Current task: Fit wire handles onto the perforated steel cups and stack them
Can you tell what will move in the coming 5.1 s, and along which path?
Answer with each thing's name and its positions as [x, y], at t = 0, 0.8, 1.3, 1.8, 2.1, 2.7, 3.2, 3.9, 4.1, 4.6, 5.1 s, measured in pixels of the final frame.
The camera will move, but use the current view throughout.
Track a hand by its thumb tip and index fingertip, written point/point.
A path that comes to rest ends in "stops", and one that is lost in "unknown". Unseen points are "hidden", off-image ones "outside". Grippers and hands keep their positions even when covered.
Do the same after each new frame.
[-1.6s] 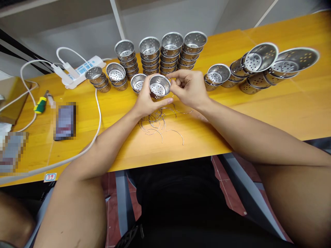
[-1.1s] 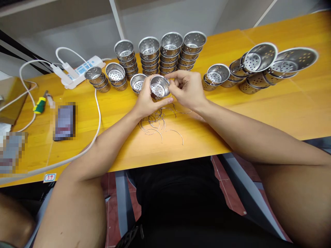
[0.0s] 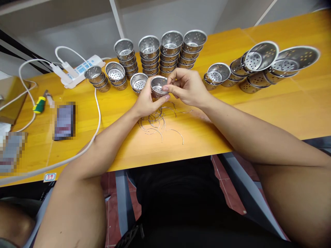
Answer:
perforated steel cup: [159, 86] [157, 84] [157, 84] [161, 86] [182, 69] [223, 68] stops
curved wire handle: [164, 86] [164, 84] [161, 89] [161, 92] hidden hidden hidden hidden hidden hidden hidden
left hand: [166, 100]/[162, 78] [165, 98]/[159, 75] [163, 98]/[155, 70] [163, 102]/[159, 72] [165, 96]/[156, 69] [154, 85]/[143, 67] [153, 85]/[142, 68] [151, 83]/[137, 68] stops
right hand: [160, 93]/[169, 86] [159, 91]/[165, 82] [157, 102]/[158, 93] [158, 103]/[155, 74] [175, 84]/[175, 53] [214, 78]/[221, 58] [211, 78]/[218, 59] [182, 111]/[181, 112] [172, 110]/[172, 112] [162, 109]/[159, 105] [154, 111]/[154, 113]

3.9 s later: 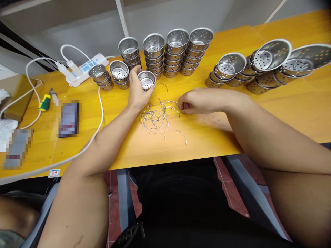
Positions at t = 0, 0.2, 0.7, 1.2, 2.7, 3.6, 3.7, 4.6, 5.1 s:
perforated steel cup: [146, 81] [146, 80] [146, 80] [145, 79] [149, 79] [152, 81] [152, 81] [157, 83] [161, 87]
curved wire handle: hidden hidden hidden hidden [172, 88] [172, 81] [174, 78] [170, 76] [168, 79]
left hand: [155, 82]/[140, 67] [154, 82]/[140, 66] [152, 85]/[140, 69] [153, 82]/[141, 67] [159, 91]/[147, 68] unknown
right hand: [185, 111]/[185, 112] [176, 110]/[175, 112] [166, 108]/[163, 105] [157, 111]/[157, 113] [169, 98]/[174, 93] [169, 82]/[171, 82] [171, 80]/[174, 80] [173, 78]/[172, 79] [163, 83]/[168, 83]

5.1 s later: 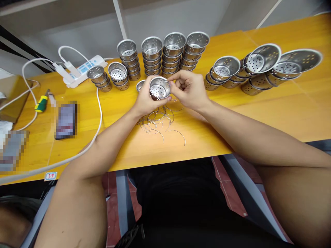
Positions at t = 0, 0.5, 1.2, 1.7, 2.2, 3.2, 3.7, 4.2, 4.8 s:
perforated steel cup: [159, 88] [162, 91] [160, 91] [160, 91] [159, 88] [160, 88] [169, 90] [193, 88] [194, 91]
perforated steel cup: [140, 86] [140, 86] [140, 86] [140, 86] [140, 86] [140, 86] [140, 86] [140, 86] [148, 87]
short stack of steel cups: [212, 81] [212, 81] [212, 81] [212, 81] [212, 81] [212, 81] [212, 81] [214, 75] [217, 70]
curved wire handle: [166, 81] [167, 82] [167, 90] [166, 90] [167, 86] [163, 93] hidden hidden hidden
left hand: [169, 101]/[161, 78] [172, 108]/[163, 80] [168, 104]/[165, 83] [169, 103]/[164, 83] [166, 101]/[160, 79] [167, 103]/[161, 78] [172, 107]/[164, 76] [162, 93]/[156, 73] [153, 94]/[148, 74]
right hand: [161, 84]/[166, 84] [161, 83]/[165, 84] [166, 98]/[170, 91] [163, 98]/[170, 93] [165, 92]/[164, 83] [162, 105]/[157, 96] [162, 106]/[157, 76] [184, 98]/[183, 82] [193, 94]/[189, 89]

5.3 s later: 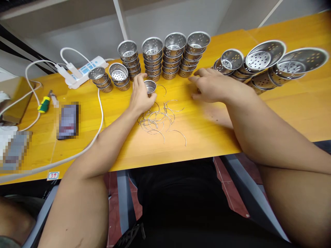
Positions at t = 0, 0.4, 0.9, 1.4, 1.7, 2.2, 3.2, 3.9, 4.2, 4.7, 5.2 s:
perforated steel cup: [202, 88] [210, 85] stops
perforated steel cup: [149, 87] [152, 83] [157, 89] [157, 88] [156, 89] [156, 88] [156, 89] [157, 88] [157, 88] [150, 81] [154, 84]
curved wire handle: hidden hidden hidden hidden hidden hidden hidden hidden [165, 107] [164, 88] [165, 81]
left hand: [152, 95]/[147, 75] [160, 93]/[147, 70] [163, 97]/[155, 72] [165, 96]/[155, 72] [164, 97]/[155, 73] [165, 96]/[154, 73] [165, 96]/[155, 74] [161, 99]/[154, 73] [162, 99]/[154, 73] [158, 92]/[147, 72] [161, 94]/[152, 74]
right hand: [192, 95]/[190, 82] [175, 93]/[169, 84] [174, 106]/[172, 107] [171, 109]/[168, 110] [180, 110]/[177, 111] [178, 107]/[175, 107] [173, 111]/[171, 110] [172, 109]/[170, 111] [170, 111]/[168, 111] [164, 97]/[166, 95] [162, 81]/[164, 82]

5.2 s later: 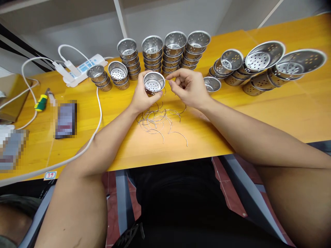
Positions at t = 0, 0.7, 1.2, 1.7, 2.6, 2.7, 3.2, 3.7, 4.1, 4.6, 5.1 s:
perforated steel cup: [154, 83] [160, 86] [161, 86] [157, 86] [158, 83] [158, 83] [156, 83] [156, 83] [157, 83] [158, 83] [161, 86]
curved wire handle: [164, 81] [164, 77] [165, 78] [165, 80] [164, 86] [164, 86] [164, 84] [164, 84] [161, 89] [159, 91] hidden
left hand: [161, 94]/[151, 73] [165, 101]/[159, 77] [166, 102]/[160, 76] [164, 101]/[160, 77] [164, 98]/[159, 74] [164, 98]/[159, 74] [162, 97]/[155, 73] [162, 96]/[154, 73] [162, 96]/[156, 71] [163, 100]/[155, 72] [163, 102]/[158, 75]

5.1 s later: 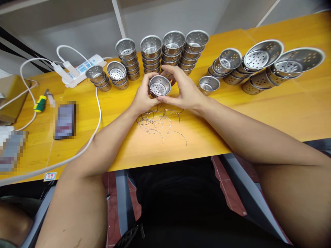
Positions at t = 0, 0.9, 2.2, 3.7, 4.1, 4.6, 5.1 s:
perforated steel cup: [160, 86] [234, 34] [224, 60] stops
tall stack of steel cups: [193, 50] [193, 50] [193, 50] hidden [148, 74] [148, 76] [169, 79]
left hand: [162, 102]/[156, 75] [161, 98]/[158, 78] [160, 98]/[160, 81] [165, 102]/[155, 68] [157, 91]/[146, 67] [156, 91]/[146, 72] [149, 84]/[135, 64]
right hand: [158, 103]/[156, 68] [213, 60]/[230, 12] [201, 60]/[202, 29] unknown

